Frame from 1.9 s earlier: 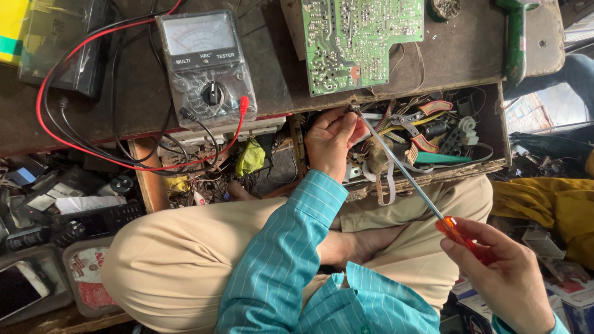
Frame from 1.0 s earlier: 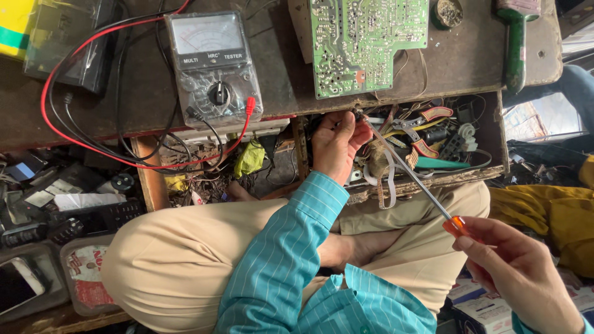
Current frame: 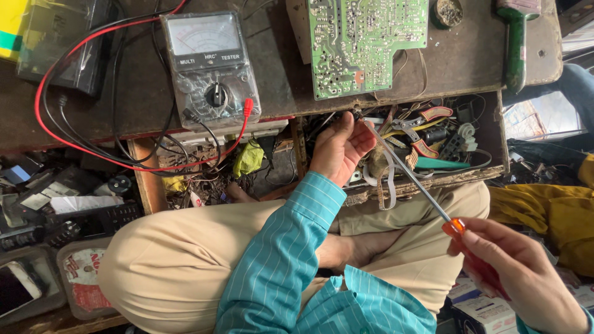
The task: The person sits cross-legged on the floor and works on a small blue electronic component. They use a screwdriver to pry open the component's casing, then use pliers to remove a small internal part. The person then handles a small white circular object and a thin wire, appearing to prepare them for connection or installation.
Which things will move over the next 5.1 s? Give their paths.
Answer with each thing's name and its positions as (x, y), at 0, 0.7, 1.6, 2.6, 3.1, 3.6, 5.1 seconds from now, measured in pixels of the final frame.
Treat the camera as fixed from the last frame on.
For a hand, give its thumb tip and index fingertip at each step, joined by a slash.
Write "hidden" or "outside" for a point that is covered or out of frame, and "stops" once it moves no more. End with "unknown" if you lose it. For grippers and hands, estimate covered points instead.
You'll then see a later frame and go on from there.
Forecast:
long red-handled screwdriver: (437, 207) (434, 214) (430, 217) (427, 207) (457, 207) (456, 175) (431, 165)
small blue electronic component: (357, 114) (358, 115) (356, 117) (359, 120) (354, 126) (353, 134) (347, 131)
green-handled paintbrush: (517, 20) (517, 20) (517, 20) (517, 20) (517, 20) (517, 20) (481, 147)
left hand: (347, 115)/(358, 121) (345, 115)/(361, 124) (345, 118)/(350, 116) (355, 120)/(357, 121) (343, 125)/(350, 124) (346, 138)/(354, 119) (344, 139)/(348, 124)
right hand: (470, 234)/(455, 232) (466, 235)/(449, 238) (475, 250)/(439, 245) (464, 243)/(449, 236) (494, 254)/(481, 236) (477, 195)/(479, 169) (520, 190)/(516, 165)

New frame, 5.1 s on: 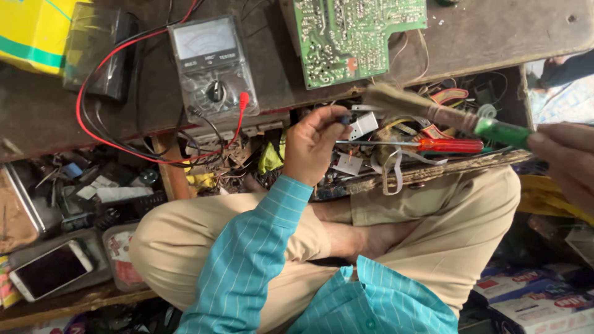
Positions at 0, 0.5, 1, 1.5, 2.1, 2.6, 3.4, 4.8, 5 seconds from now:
small blue electronic component: (344, 120) (349, 121) (348, 116) (353, 123) (363, 132) (363, 138) (365, 135) (358, 126) (359, 123)
green-handled paintbrush: (473, 124) (506, 80) (539, 36) (549, 20) stops
left hand: (341, 128)/(345, 113) (345, 128)/(347, 113) (346, 126)/(344, 108) (353, 131)/(352, 112) (357, 137)/(361, 122) (354, 140)/(364, 124) (360, 140)/(363, 122) (354, 131)/(346, 107) (343, 125)/(345, 105)
right hand: (538, 173)/(526, 143) (569, 97)/outside (560, 54)/(561, 48) (385, 137)/(379, 132) (371, 140)/(367, 130) (369, 140)/(370, 139) (377, 136)/(373, 139) (386, 134)/(382, 135) (390, 131)/(383, 135)

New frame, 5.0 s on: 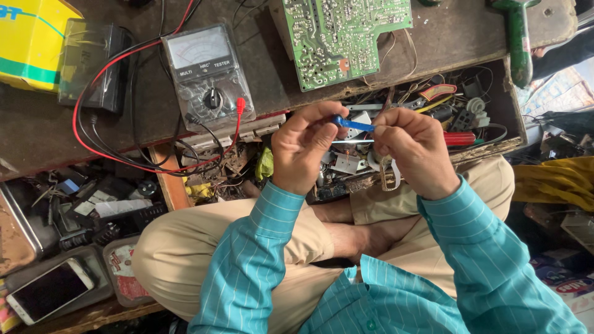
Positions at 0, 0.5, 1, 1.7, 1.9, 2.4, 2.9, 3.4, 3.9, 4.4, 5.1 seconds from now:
small blue electronic component: (351, 124) (356, 126) (346, 127) (346, 125) (346, 124) (346, 124) (338, 120) (351, 127) (342, 126) (348, 128) (353, 122)
left hand: (335, 127)/(336, 108) (347, 132)/(346, 108) (330, 128)/(329, 107) (338, 130)/(341, 111) (342, 132)/(344, 109) (344, 134)/(341, 112) (329, 130)/(327, 105) (332, 130)/(346, 110) (335, 133)/(332, 109) (343, 133)/(342, 110) (338, 132)/(344, 119)
right hand: (381, 130)/(375, 134) (386, 129)/(379, 131) (372, 135)/(366, 137) (355, 135)/(349, 127) (358, 129)/(353, 124) (369, 121)/(359, 123) (361, 119)/(352, 123) (363, 131)/(362, 125) (371, 131)/(363, 125) (376, 136)/(368, 129) (378, 109)/(369, 114)

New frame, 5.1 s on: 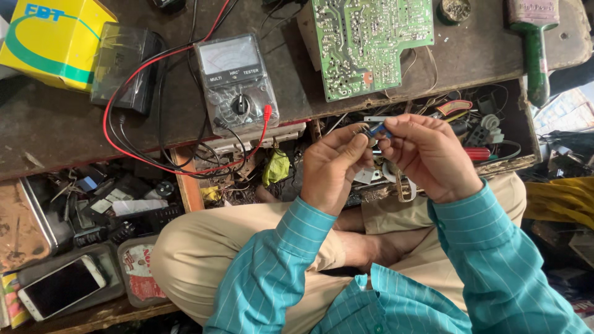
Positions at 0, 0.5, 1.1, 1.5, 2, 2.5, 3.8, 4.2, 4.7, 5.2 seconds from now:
long red-handled screwdriver: (469, 154) (469, 154) (469, 154) (469, 154) (425, 148) (464, 104) (477, 99) stops
small blue electronic component: (374, 132) (379, 147) (352, 135) (353, 133) (349, 136) (352, 136) (368, 150) (374, 151) stops
left hand: (359, 140)/(365, 128) (366, 150)/(363, 136) (348, 145)/(345, 134) (349, 143)/(345, 132) (349, 145)/(346, 133) (350, 145)/(346, 134) (368, 160)/(364, 142) (374, 162)/(371, 144) (374, 164)/(371, 145) (378, 166)/(376, 148)
right hand: (399, 120)/(390, 125) (399, 139)/(391, 146) (417, 206)/(402, 170) (363, 189)/(369, 182) (452, 158)/(455, 141) (451, 142)/(474, 132) (418, 208)/(413, 170) (425, 200)/(412, 176) (422, 202)/(410, 175) (417, 166)/(416, 152)

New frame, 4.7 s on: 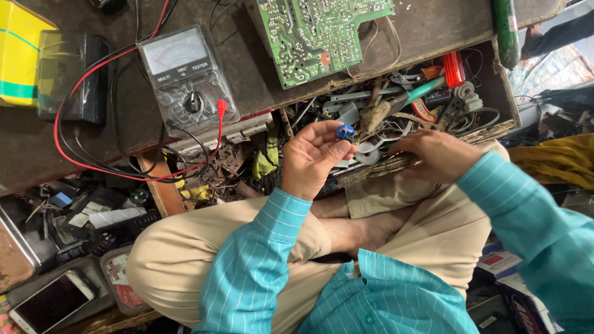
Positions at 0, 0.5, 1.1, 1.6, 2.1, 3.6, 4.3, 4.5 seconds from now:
small blue electronic component: (345, 133) (345, 134) (360, 145) (358, 151) (349, 154) (341, 151) stops
small thin yellow screwdriver: hidden (391, 134) (397, 145) (396, 148) (382, 151) stops
left hand: (346, 144)/(342, 124) (348, 145)/(346, 127) (356, 145)/(357, 135) (352, 151)/(355, 140) (348, 143)/(344, 141) (343, 138)/(339, 141) (345, 138)/(338, 137) (340, 135)/(336, 135)
right hand: (404, 177)/(390, 150) (392, 141)/(390, 126) (365, 156)/(361, 141) (366, 160)/(361, 147) (361, 159)/(349, 151) (345, 166)/(350, 151) (349, 164)/(353, 148) (344, 163)/(350, 157)

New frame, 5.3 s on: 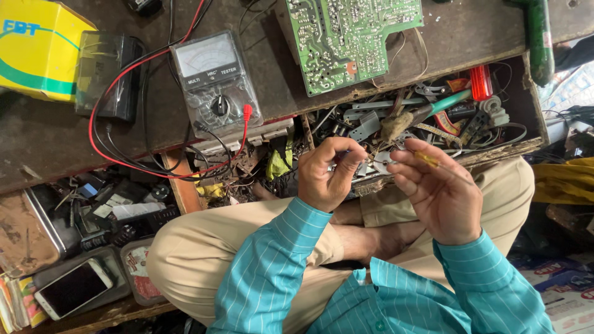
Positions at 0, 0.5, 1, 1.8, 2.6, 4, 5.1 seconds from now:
small blue electronic component: (351, 155) (355, 155) (360, 161) (372, 169) (372, 168) (370, 164) (401, 180)
small thin yellow screwdriver: (429, 161) (406, 167) (386, 171) (407, 169) (404, 196) (392, 197) hidden
left hand: (364, 151)/(356, 149) (370, 152)/(362, 149) (368, 148)/(362, 146) (384, 170)/(380, 167) (384, 161)/(375, 159) (385, 161)/(373, 159) (386, 182)/(400, 162)
right hand: (437, 161)/(412, 142) (407, 166)/(397, 155) (367, 172)/(364, 163) (414, 175)/(409, 168) (401, 201)/(404, 191) (388, 199)/(391, 194) (414, 181)/(407, 178)

